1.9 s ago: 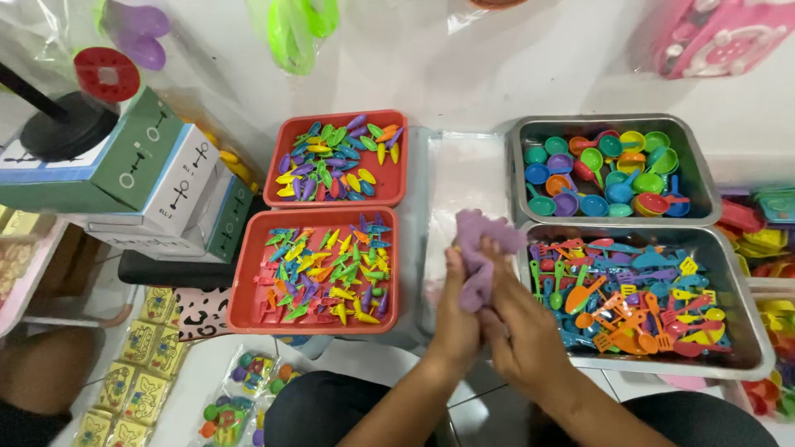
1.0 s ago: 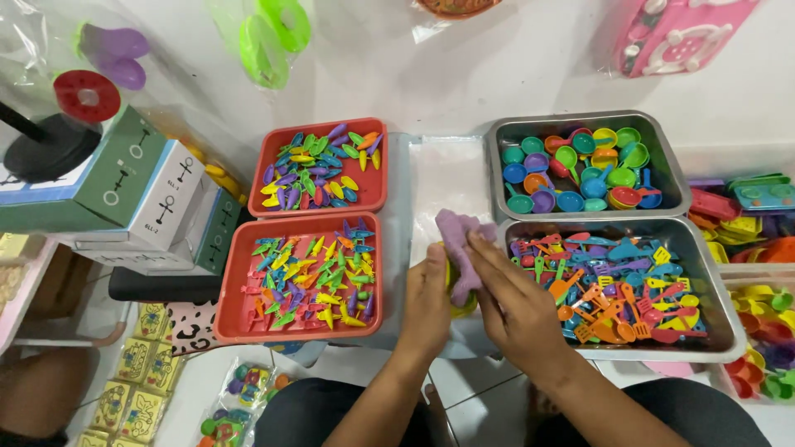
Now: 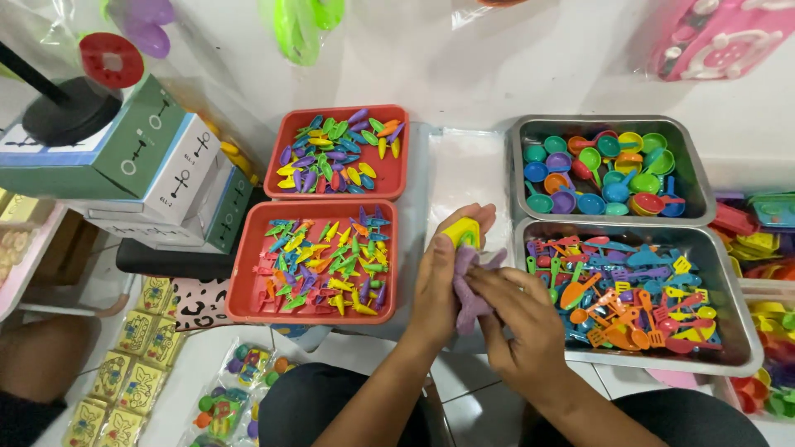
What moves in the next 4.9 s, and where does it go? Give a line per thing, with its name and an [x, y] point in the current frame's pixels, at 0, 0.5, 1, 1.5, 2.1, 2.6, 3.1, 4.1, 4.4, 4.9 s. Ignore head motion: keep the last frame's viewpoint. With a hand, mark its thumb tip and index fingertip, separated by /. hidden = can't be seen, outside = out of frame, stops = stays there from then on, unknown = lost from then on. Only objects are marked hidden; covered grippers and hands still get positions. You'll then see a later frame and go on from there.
purple cloth: [470, 283] [449, 293] [466, 276] [488, 259] [494, 261] [496, 263] [480, 267] [449, 293] [464, 283] [495, 269]
yellow toy stove: [460, 242] [422, 247] [434, 254] [465, 255] [472, 250] [474, 248] [461, 247] [440, 246] [441, 256] [480, 311]
left hand: [441, 237]/[476, 212] [377, 243]/[417, 203] [396, 242]/[443, 202] [442, 245]/[484, 213] [465, 252]/[486, 289] [463, 251]/[510, 250] [464, 257]/[516, 276] [404, 219]/[442, 199] [408, 220]/[455, 199] [480, 247]/[507, 264]
right hand: [482, 306]/[468, 278] [465, 323]/[451, 300] [480, 296]/[468, 268] [493, 288]/[493, 247] [501, 287]/[494, 251] [498, 287]/[494, 256] [493, 295]/[480, 259] [458, 328]/[443, 301] [474, 309]/[471, 270] [505, 290]/[498, 251]

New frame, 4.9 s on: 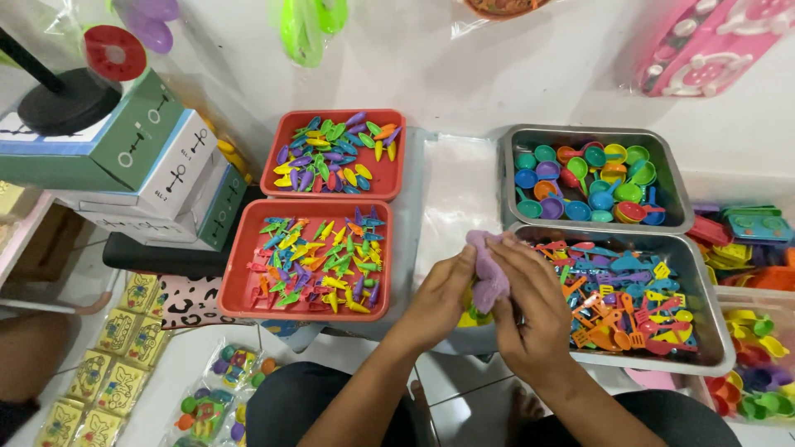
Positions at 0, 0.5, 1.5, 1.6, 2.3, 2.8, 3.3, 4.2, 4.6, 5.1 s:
purple cloth: [487, 268] [478, 260] [478, 275] [501, 254] [462, 262] [511, 256] [503, 239] [476, 243] [480, 242] [450, 224]
yellow toy stove: [471, 310] [455, 278] [437, 259] [436, 259] [446, 266] [463, 274] [485, 304] [472, 303] [473, 303] [447, 280]
left hand: [473, 248]/[498, 266] [458, 235]/[480, 219] [401, 220]/[441, 215] [395, 223]/[438, 214] [426, 229]/[467, 217] [429, 231]/[480, 219] [473, 241]/[499, 226] [449, 238]/[473, 222] [461, 246]/[473, 232] [426, 237]/[432, 224]
right hand: [496, 288]/[490, 251] [492, 283]/[481, 249] [491, 282]/[472, 264] [525, 256]/[520, 239] [472, 288]/[463, 260] [522, 274]/[516, 260] [522, 253]/[508, 248] [486, 297]/[482, 294] [494, 283]/[493, 282] [462, 318]/[479, 268]

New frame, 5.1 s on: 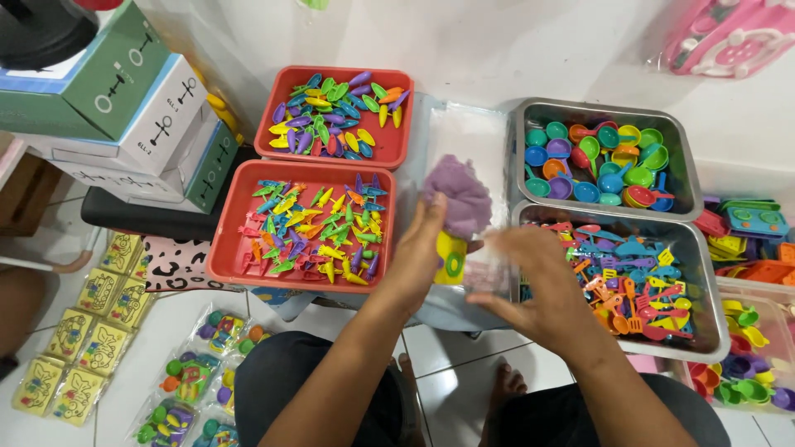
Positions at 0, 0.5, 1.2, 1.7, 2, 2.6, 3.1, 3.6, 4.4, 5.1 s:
purple cloth: [458, 197] [482, 237] [547, 227] [501, 264] [484, 254] [493, 252] [495, 262] [519, 243] [499, 242] [472, 259]
yellow toy stove: [451, 256] [471, 288] [456, 238] [472, 255] [458, 242] [465, 246] [465, 247] [463, 239] [481, 263] [480, 227]
left hand: [433, 209]/[438, 196] [459, 206]/[488, 198] [458, 209]/[446, 190] [466, 216]/[492, 198] [452, 209]/[461, 183] [471, 223]/[474, 193] [471, 216]/[472, 178] [447, 204]/[466, 187] [468, 215]/[519, 230] [427, 208]/[488, 196]
right hand: [466, 296]/[489, 244] [489, 264]/[479, 242] [546, 222]/[561, 221] [506, 247]/[504, 232] [463, 286]/[475, 241] [503, 255]/[484, 218] [480, 271]/[484, 253] [510, 236]/[511, 222] [523, 244]/[506, 231] [486, 269]/[480, 250]

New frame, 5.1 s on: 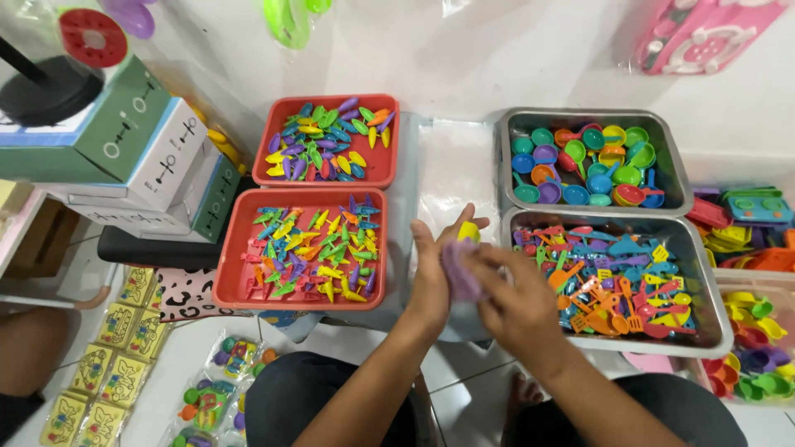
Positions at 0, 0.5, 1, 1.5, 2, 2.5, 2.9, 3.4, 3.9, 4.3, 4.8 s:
purple cloth: [461, 269] [449, 298] [469, 272] [492, 265] [473, 280] [487, 268] [470, 268] [459, 297] [543, 249] [481, 269] [488, 266]
yellow toy stove: [467, 238] [440, 246] [462, 242] [481, 238] [469, 244] [472, 304] [448, 243] [460, 236] [454, 239] [461, 241] [475, 240]
left hand: [413, 225]/[474, 207] [413, 206]/[446, 200] [439, 219]/[464, 195] [465, 238]/[484, 202] [449, 224]/[475, 200] [479, 244]/[512, 224] [444, 217]/[462, 206] [453, 225]/[457, 205] [434, 218]/[462, 193] [435, 229]/[468, 200] [464, 227]/[506, 218]
right hand: [476, 278]/[467, 260] [460, 320]/[444, 298] [479, 268]/[471, 259] [504, 262]/[494, 245] [486, 282]/[478, 260] [496, 266]/[482, 253] [485, 271]/[472, 258] [475, 297]/[459, 285] [546, 262]/[548, 223] [494, 262]/[474, 253] [499, 264]/[488, 243]

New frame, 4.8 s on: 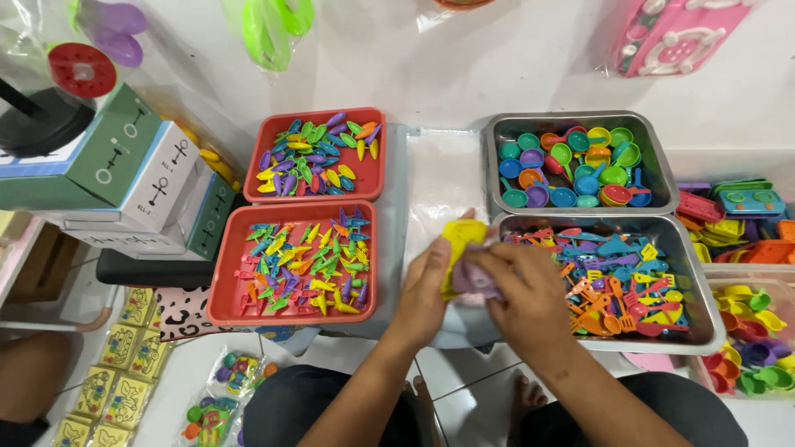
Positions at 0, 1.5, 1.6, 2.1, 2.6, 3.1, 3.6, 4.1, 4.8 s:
purple cloth: [476, 276] [496, 279] [493, 281] [480, 299] [491, 289] [499, 278] [496, 294] [503, 266] [496, 276]
yellow toy stove: [460, 251] [468, 263] [472, 261] [480, 257] [485, 257] [464, 262] [479, 252] [473, 271] [476, 281]
left hand: [448, 238]/[490, 228] [450, 253]/[477, 218] [457, 254]/[483, 220] [453, 248]/[494, 229] [465, 250]/[504, 232] [440, 246]/[472, 221] [464, 263]/[480, 222] [443, 258]/[466, 254] [465, 248]/[491, 276]
right hand: [487, 273]/[474, 253] [484, 273]/[484, 253] [492, 273]/[484, 258] [476, 287]/[465, 273] [489, 282]/[482, 266] [491, 273]/[488, 258] [487, 282]/[482, 280] [514, 263]/[495, 247] [497, 279]/[481, 259]

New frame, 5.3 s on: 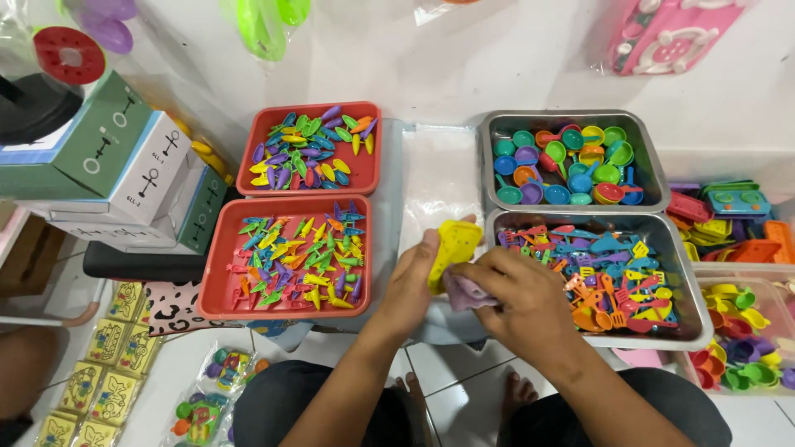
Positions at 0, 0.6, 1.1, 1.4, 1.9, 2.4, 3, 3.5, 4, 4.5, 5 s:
purple cloth: [467, 291] [473, 278] [467, 287] [476, 287] [478, 317] [472, 285] [461, 292] [478, 281] [470, 281] [483, 274] [484, 267]
yellow toy stove: [453, 252] [450, 251] [454, 248] [449, 246] [462, 249] [441, 244] [459, 246] [474, 255] [472, 247] [467, 250] [462, 254]
left hand: [431, 232]/[464, 250] [427, 230]/[462, 237] [428, 237]/[468, 236] [417, 237]/[466, 210] [442, 271]/[464, 212] [407, 227]/[450, 205] [429, 239]/[471, 223] [447, 237]/[485, 249] [451, 233]/[476, 260] [448, 231]/[477, 238] [445, 223]/[486, 235]
right hand: [472, 282]/[464, 266] [476, 277]/[461, 262] [470, 296]/[451, 274] [470, 285]/[458, 267] [456, 282]/[453, 280] [477, 285]/[454, 266] [468, 286]/[444, 271] [483, 267]/[465, 253] [475, 271]/[462, 257] [484, 265]/[473, 253] [488, 260]/[479, 245]

